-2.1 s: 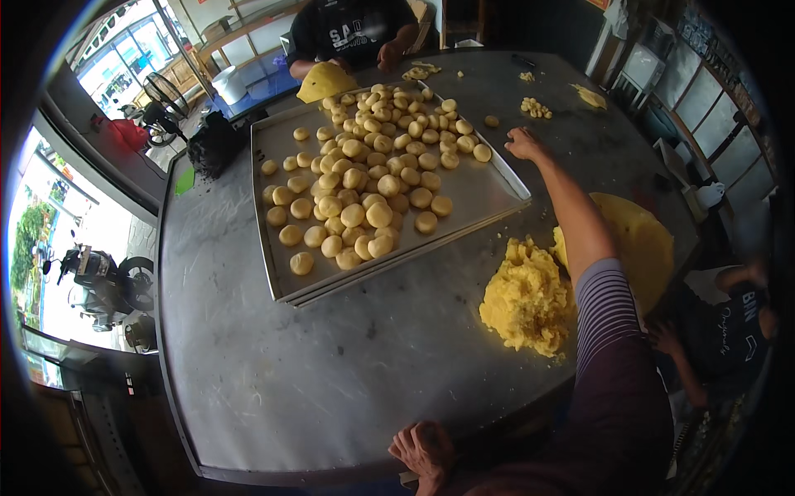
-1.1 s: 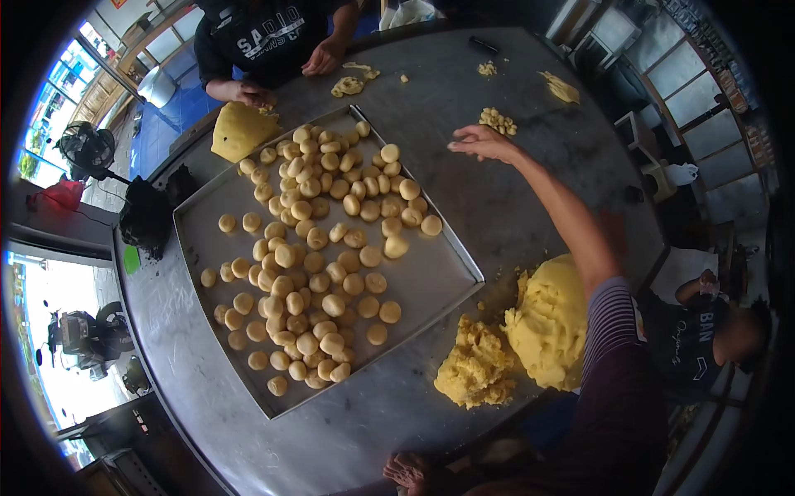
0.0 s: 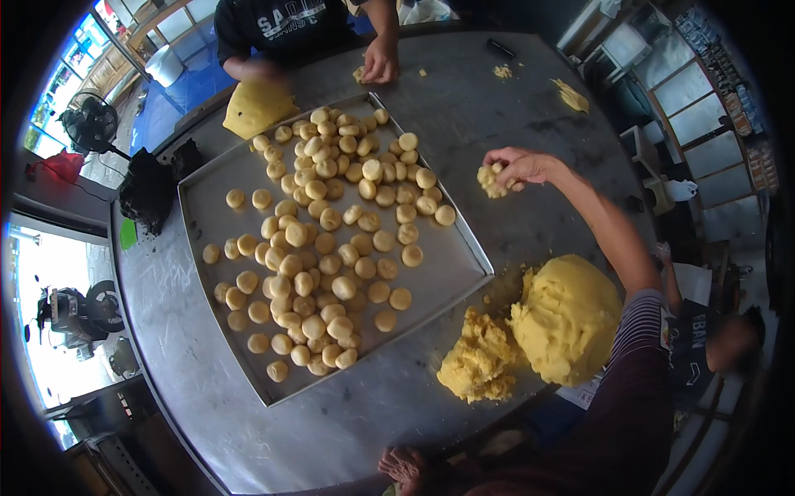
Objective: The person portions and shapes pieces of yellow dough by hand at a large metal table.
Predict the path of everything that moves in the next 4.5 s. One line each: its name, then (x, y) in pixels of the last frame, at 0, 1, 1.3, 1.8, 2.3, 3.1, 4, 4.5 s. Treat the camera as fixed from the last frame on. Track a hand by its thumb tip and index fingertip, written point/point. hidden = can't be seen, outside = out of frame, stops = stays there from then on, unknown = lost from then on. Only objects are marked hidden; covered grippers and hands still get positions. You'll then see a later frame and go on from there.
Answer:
cluster of small dough pieces: (493, 180) (387, 398) (387, 398) (387, 398) (360, 369) (380, 397) stops
left hand: (410, 446)/(400, 445) (418, 447)/(408, 443) (421, 448)/(413, 445) (398, 424)/(388, 418) (392, 358)/(391, 350) (433, 393)/(415, 384) (421, 395)/(411, 389) (413, 428)/(404, 420)
right hand: (499, 189)/(485, 174) (495, 395)/(510, 372) (495, 390)/(510, 371) (488, 376)/(503, 359) (485, 369)/(496, 355) (505, 364)/(509, 350) (504, 366)/(501, 356) (509, 397)/(503, 391)

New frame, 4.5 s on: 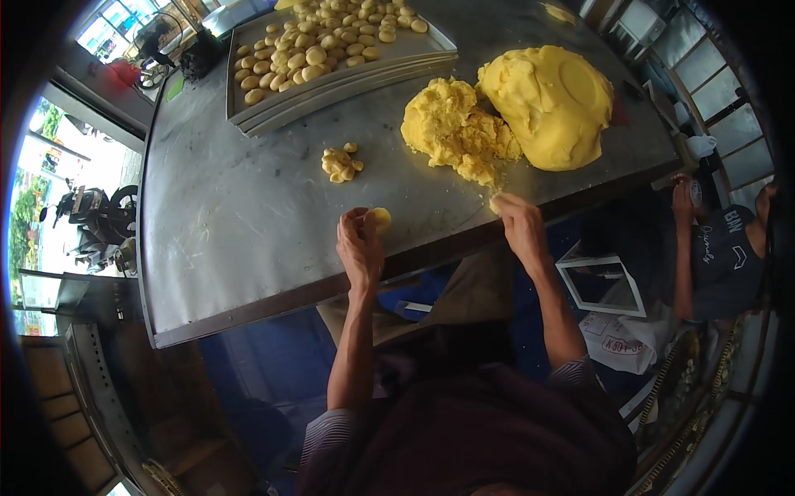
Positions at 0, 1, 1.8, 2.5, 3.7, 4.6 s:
small dough piece: (379, 221) (405, 223) (378, 211) (375, 224) hidden hidden
left hand: (371, 215)/(363, 209) (422, 223)/(412, 213) (385, 210)/(389, 210) (361, 181)/(356, 179) (387, 209)/(383, 203) (404, 193)/(383, 173)
right hand: (503, 210)/(493, 197) (410, 227)/(401, 215) (482, 195)/(476, 177) (483, 189)/(477, 160) (493, 174)/(498, 152) (507, 185)/(506, 164)

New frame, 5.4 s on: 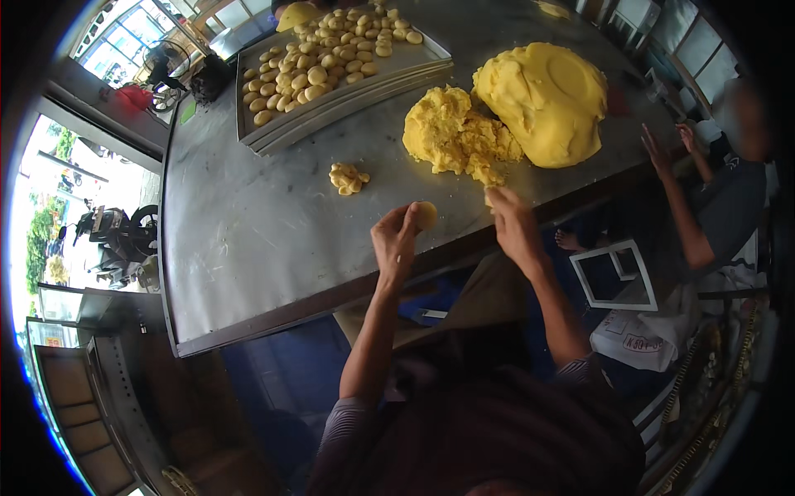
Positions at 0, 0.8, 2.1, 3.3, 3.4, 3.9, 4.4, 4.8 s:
cluster of small dough pieces: (348, 179) (348, 179) (348, 179) (351, 179) (350, 178) (319, 194) (306, 203) (306, 207)
small dough piece: (425, 216) (424, 224) (378, 230) hidden hidden hidden hidden hidden
left hand: (412, 203)/(416, 206) (440, 227)/(430, 220) (387, 218)/(386, 212) (342, 176)/(351, 166) (341, 183)/(347, 174) (302, 195)/(302, 189) (291, 203)/(289, 202) (312, 246)/(308, 217)
right hand: (497, 211)/(488, 190) (430, 226)/(420, 205) (496, 184)/(495, 160) (492, 185)/(489, 162) (491, 184)/(488, 161) (486, 181)/(486, 163) (503, 183)/(498, 166) (500, 180)/(493, 165)

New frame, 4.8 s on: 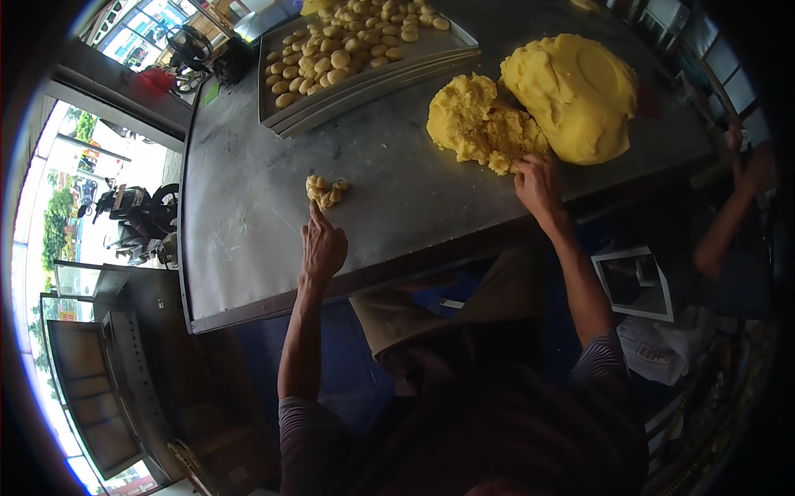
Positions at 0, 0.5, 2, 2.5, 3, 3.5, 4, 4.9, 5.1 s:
small dough piece: hidden hidden (431, 205) (434, 214) (444, 222) hidden hidden (417, 216) (402, 229)
left hand: (329, 231)/(326, 202) (406, 187)/(391, 179) (421, 202)/(423, 196) (446, 218)/(436, 204) (461, 222)/(451, 209) (453, 202)/(447, 209) (425, 206)/(431, 204) (411, 200)/(408, 196) (397, 220)/(387, 206)
right hand: (524, 173)/(517, 157) (531, 182)/(526, 166) (465, 211)/(457, 195) (446, 213)/(438, 201) (448, 211)/(445, 191) (465, 182)/(463, 161) (516, 178)/(518, 161) stops

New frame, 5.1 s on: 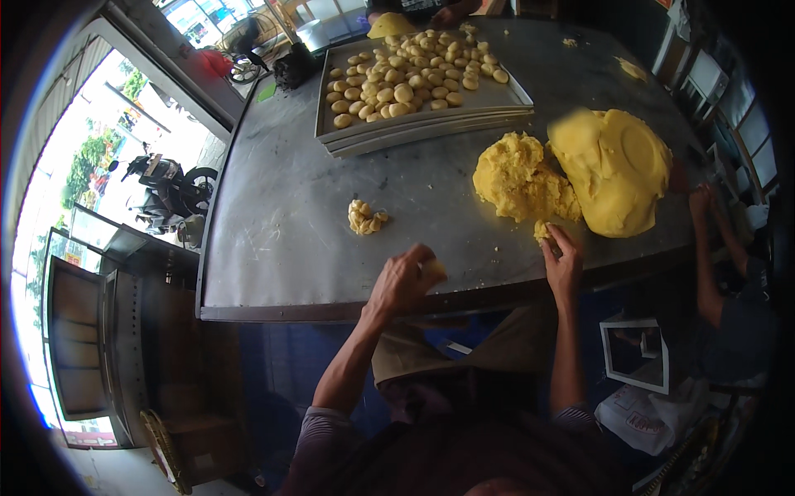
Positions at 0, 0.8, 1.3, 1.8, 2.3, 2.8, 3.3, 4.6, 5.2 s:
left hand: (431, 260)/(425, 245) outside outside (362, 216)/(367, 194) (354, 211)/(347, 215) (326, 210)/(329, 205) (367, 240)/(367, 232) (364, 216)/(363, 208) (404, 223)/(406, 216)
right hand: (545, 242)/(549, 227) (549, 239)/(554, 223) (549, 237)/(554, 221) (545, 238)/(552, 224) (543, 238)/(549, 222) (548, 218)/(561, 179) unknown

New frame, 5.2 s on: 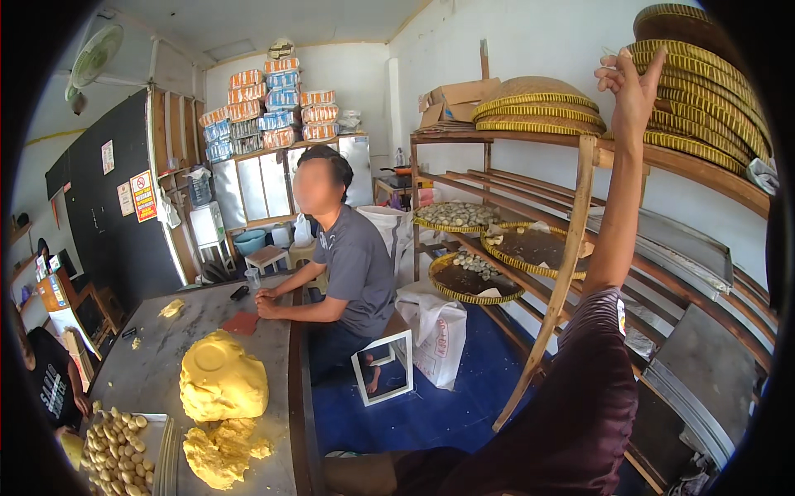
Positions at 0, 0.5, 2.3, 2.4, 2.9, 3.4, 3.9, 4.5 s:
right hand: (619, 53)/(654, 51) (504, 34)/(511, 13) (121, 331)/(113, 281) (123, 333)/(113, 286) (127, 333)/(116, 291) (251, 446)/(233, 431) (272, 466)/(256, 456) (245, 460)/(222, 439)

